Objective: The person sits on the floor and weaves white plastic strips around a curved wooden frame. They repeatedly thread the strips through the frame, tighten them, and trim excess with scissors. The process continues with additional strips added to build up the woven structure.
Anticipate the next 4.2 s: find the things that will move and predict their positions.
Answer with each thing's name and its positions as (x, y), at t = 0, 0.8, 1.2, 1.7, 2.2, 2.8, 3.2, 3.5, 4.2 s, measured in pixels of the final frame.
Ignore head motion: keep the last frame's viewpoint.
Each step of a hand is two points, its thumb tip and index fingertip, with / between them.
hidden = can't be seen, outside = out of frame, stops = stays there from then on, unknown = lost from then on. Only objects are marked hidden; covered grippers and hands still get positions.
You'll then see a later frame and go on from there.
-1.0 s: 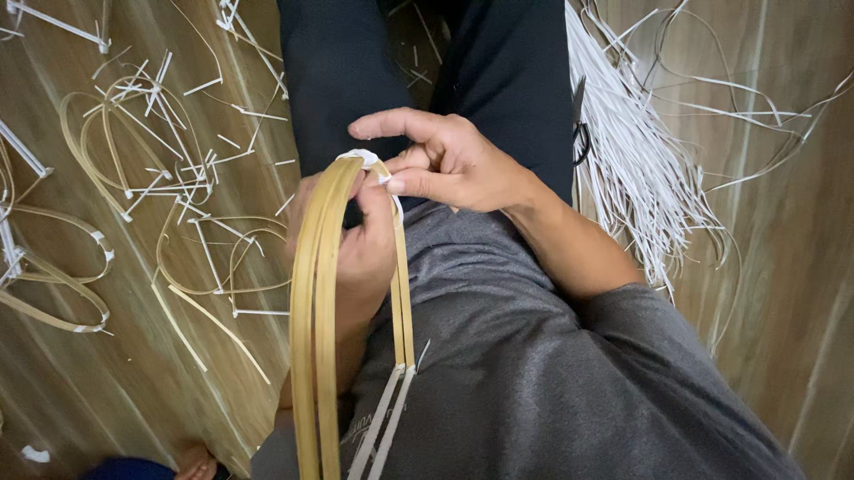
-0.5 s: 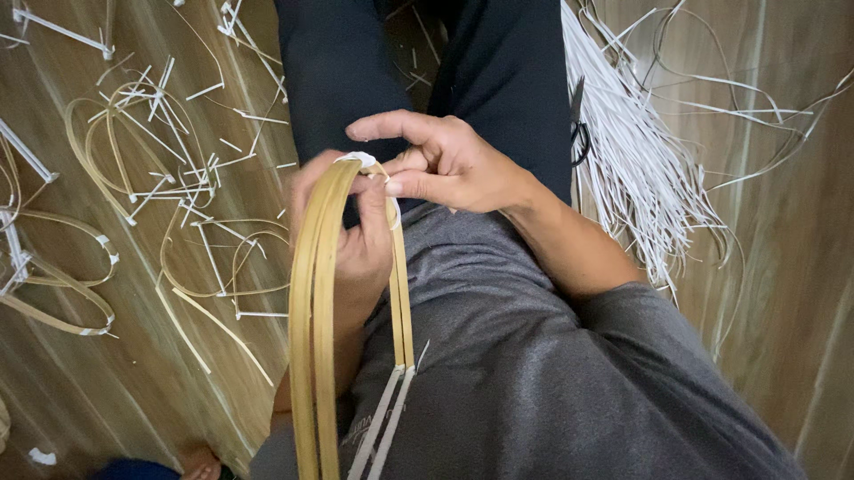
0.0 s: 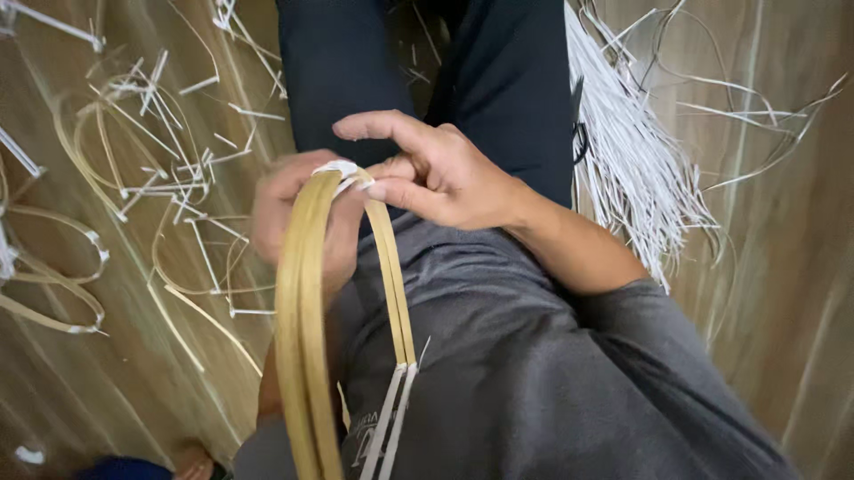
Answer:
curved wooden frame with white strip bindings: (334, 293) (315, 301) (311, 301) (294, 280) (267, 254) (256, 265) (250, 261) (62, 88) (188, 130)
left hand: (355, 187)/(314, 169) (354, 162)/(328, 155) (327, 198)/(306, 187) (343, 216)/(351, 216) (289, 191)/(302, 178) (331, 214)/(347, 192) (326, 183)/(341, 180) outside (34, 244)/(98, 228)
right hand: (372, 189)/(345, 125) (351, 208)/(326, 200) (349, 206)/(316, 196) (343, 183)/(321, 182) (337, 180)/(313, 176) (327, 192)/(311, 176) (357, 171)/(331, 128) outside (535, 151)/(550, 148)

